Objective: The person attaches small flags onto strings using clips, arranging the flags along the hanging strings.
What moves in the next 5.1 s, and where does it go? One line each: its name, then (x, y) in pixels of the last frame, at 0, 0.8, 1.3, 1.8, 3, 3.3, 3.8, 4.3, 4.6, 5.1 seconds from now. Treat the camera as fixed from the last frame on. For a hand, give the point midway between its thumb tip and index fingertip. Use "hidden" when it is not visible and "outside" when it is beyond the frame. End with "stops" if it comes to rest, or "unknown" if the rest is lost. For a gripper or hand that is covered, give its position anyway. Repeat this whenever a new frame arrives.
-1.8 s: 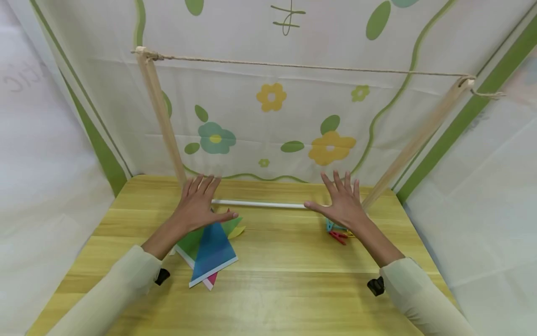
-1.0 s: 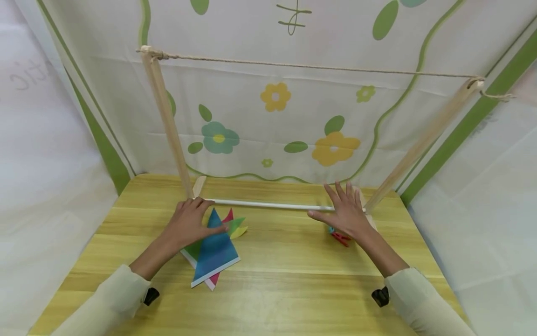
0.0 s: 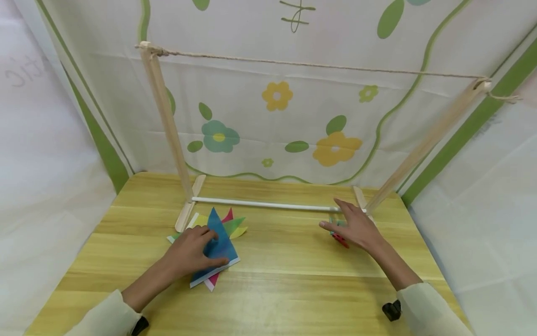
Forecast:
blue triangular flag: (218, 249) (218, 249) (220, 247) (220, 246) (216, 240) (217, 240) (220, 234) (218, 232) (218, 230) (222, 229)
light blue clothespin: (332, 228) (332, 228) (332, 228) (332, 228) (325, 220) (326, 216) (326, 213) (325, 216) stops
left hand: (221, 255) (220, 272) (218, 278) (219, 275) (208, 275) (208, 272) (211, 252) (207, 236) (204, 228) (207, 226)
right hand: (330, 211) (332, 221) (333, 226) (329, 225) (325, 219) (324, 216) (325, 214) stops

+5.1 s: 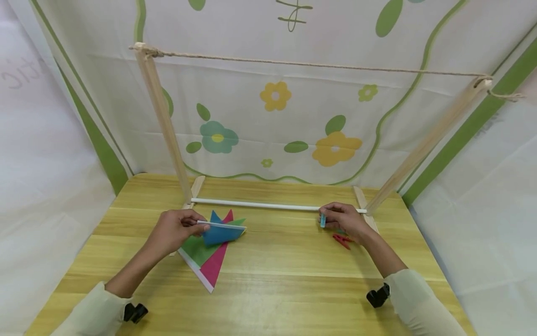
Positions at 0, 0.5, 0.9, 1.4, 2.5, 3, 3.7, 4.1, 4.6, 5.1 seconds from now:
blue triangular flag: (221, 231) (221, 223) (221, 212) (223, 203) (223, 177) (225, 170) (224, 161) (226, 157) (230, 151) (232, 145)
light blue clothespin: (323, 220) (323, 220) (321, 215) (318, 209) (315, 197) (315, 192) (314, 182) (312, 180) (313, 169) (307, 154)
left hand: (206, 228) (203, 215) (198, 204) (196, 188) (189, 159) (192, 148) (190, 136) (189, 133) (195, 125) (196, 118)
right hand: (323, 212) (324, 209) (321, 204) (318, 199) (315, 188) (314, 182) (313, 171) (311, 171) (313, 158) (307, 141)

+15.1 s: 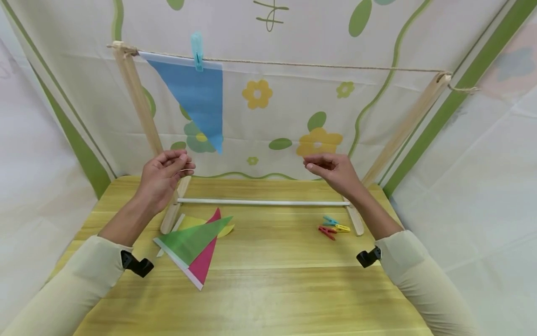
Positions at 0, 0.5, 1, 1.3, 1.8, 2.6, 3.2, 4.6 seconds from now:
left hand: (185, 154) (187, 164) (187, 176) (186, 182) (183, 190) (181, 210) (181, 226) (175, 252)
right hand: (307, 164) (310, 174) (314, 186) (318, 193) (323, 205) (327, 214) (326, 220) (324, 219)

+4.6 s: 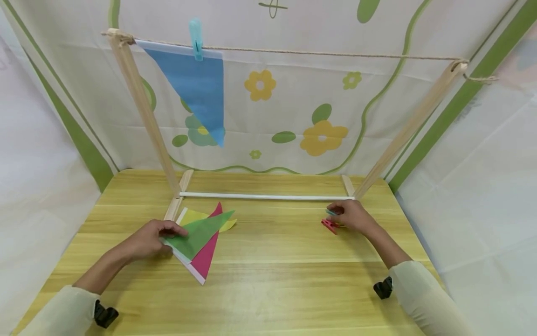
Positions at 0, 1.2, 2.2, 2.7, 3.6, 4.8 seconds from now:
green triangular flag: (194, 234) (196, 233) (197, 229) (206, 227) (208, 223) (217, 209)
teal clothespin: (331, 214) (331, 212) (331, 211) (330, 211) (330, 207) (333, 202)
left hand: (177, 247) (174, 247) (173, 244) (180, 233) (185, 220) (192, 197)
right hand: (328, 215) (325, 213) (324, 214) (324, 212) (328, 206) (331, 196)

